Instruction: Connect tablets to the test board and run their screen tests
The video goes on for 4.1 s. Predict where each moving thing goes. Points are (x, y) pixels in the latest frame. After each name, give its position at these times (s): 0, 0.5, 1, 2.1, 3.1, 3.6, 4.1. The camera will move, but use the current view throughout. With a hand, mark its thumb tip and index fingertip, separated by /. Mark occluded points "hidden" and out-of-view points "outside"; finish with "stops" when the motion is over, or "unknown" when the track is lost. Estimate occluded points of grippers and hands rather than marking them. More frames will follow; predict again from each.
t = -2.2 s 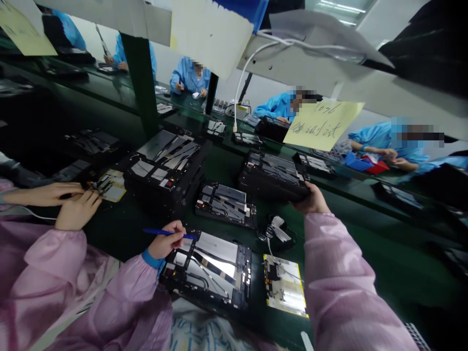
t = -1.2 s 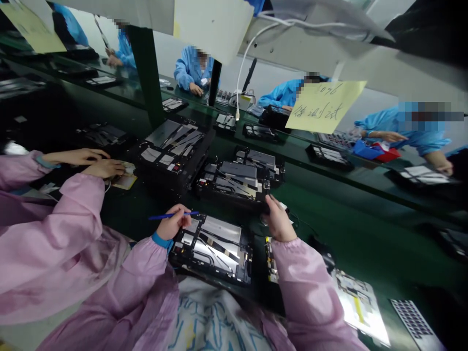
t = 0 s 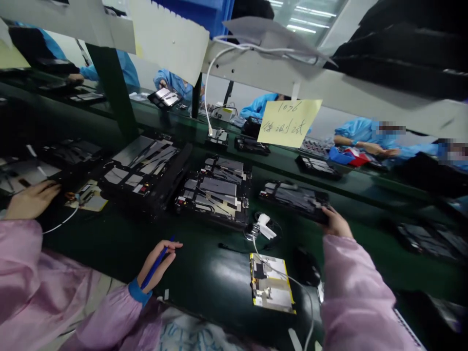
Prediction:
black tablet screen assembly: (294, 200) (248, 189) stops
black tablet screen assembly: (214, 195) (210, 194) (211, 253) (202, 275) (212, 275) (219, 293) (208, 280)
left hand: (175, 251)/(173, 251) (176, 252)/(174, 252) (149, 251)/(151, 251) (173, 250)/(166, 247) (174, 250)/(161, 258) unknown
right hand: (327, 200)/(325, 199) (239, 196)/(241, 194) (251, 260)/(255, 239) (232, 289)/(231, 291) (241, 323)/(222, 306) (282, 269)/(240, 266) unknown

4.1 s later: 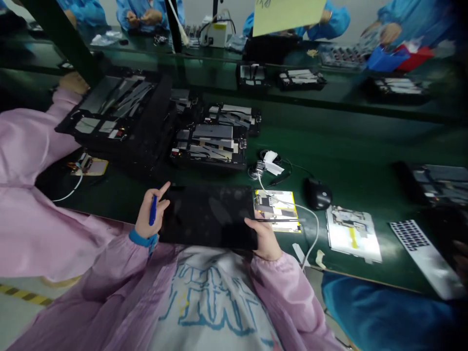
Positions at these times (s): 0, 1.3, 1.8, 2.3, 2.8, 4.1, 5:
black tablet screen assembly: (208, 216) (230, 226) stops
left hand: (168, 199)/(159, 198) (255, 203)/(257, 202) (255, 202)/(257, 203) (256, 204)/(257, 204) (258, 204)/(260, 204) (277, 209)/(271, 208) (257, 206)/(256, 210)

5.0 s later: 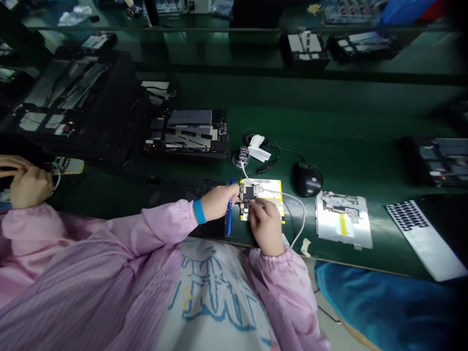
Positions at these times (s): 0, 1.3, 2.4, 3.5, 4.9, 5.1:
black tablet screen assembly: (186, 198) (186, 198) (180, 213) (186, 213) stops
left hand: (235, 199)/(233, 203) (213, 197)/(202, 197) (145, 184)/(137, 188) stops
right hand: (252, 210)/(246, 201) (251, 210)/(247, 200) (244, 201)/(254, 187) (176, 239)/(162, 226) (163, 264)/(160, 271) (186, 260)/(177, 265)

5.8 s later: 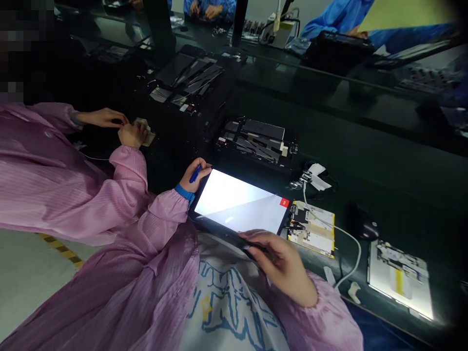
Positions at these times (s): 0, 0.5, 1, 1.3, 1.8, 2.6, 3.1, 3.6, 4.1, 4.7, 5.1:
clear protective film: (235, 220) (239, 225) (295, 217) (309, 213) (288, 212) (251, 225) (298, 220) (302, 221) (307, 222) hidden hidden
right hand: (252, 250)/(247, 241) (218, 276)/(209, 242) (354, 190)/(347, 185) (387, 163)/(366, 163) (344, 183)/(327, 179) (217, 282)/(202, 240) (376, 200)/(368, 199) unknown

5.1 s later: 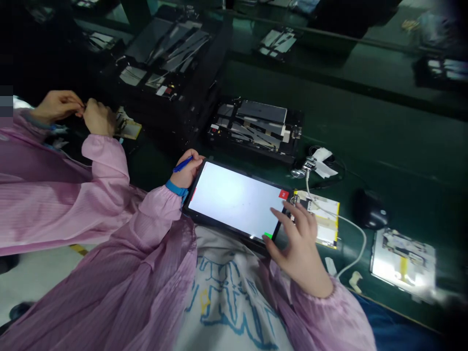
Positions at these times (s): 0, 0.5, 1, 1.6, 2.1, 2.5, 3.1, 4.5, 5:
black tablet screen assembly: (238, 201) (238, 202) (237, 201) (234, 198) (234, 196) (233, 194) (230, 194) (234, 201) (233, 202)
white USB cable: (363, 232) (363, 232) (363, 232) (363, 227) (373, 239) (382, 242) (376, 241) (353, 236) (357, 235)
right hand: (264, 232)/(267, 212) (238, 239)/(235, 222) (237, 236)/(230, 223) (305, 180)/(307, 184) (308, 222)/(296, 231) (298, 216)/(286, 222) (290, 217)/(286, 226) (279, 227)/(272, 223) (286, 229)/(283, 219)

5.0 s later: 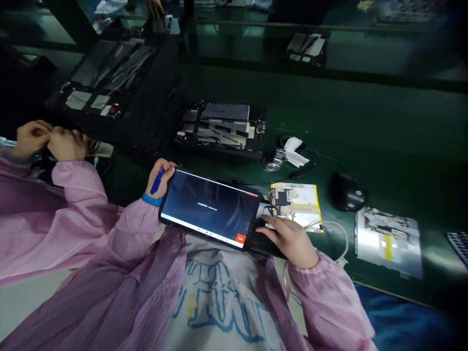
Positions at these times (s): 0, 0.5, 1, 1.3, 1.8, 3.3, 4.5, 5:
black mouse cable with adapter: (282, 178) (289, 176) (292, 181) (293, 180) (300, 176) (296, 180) stops
right hand: (260, 228)/(259, 218) (248, 183)/(244, 182) (272, 203)/(265, 205) (262, 219)/(262, 215) (265, 215)/(264, 210) (257, 221)/(258, 226) (260, 224)/(256, 222) (288, 203)/(288, 204)

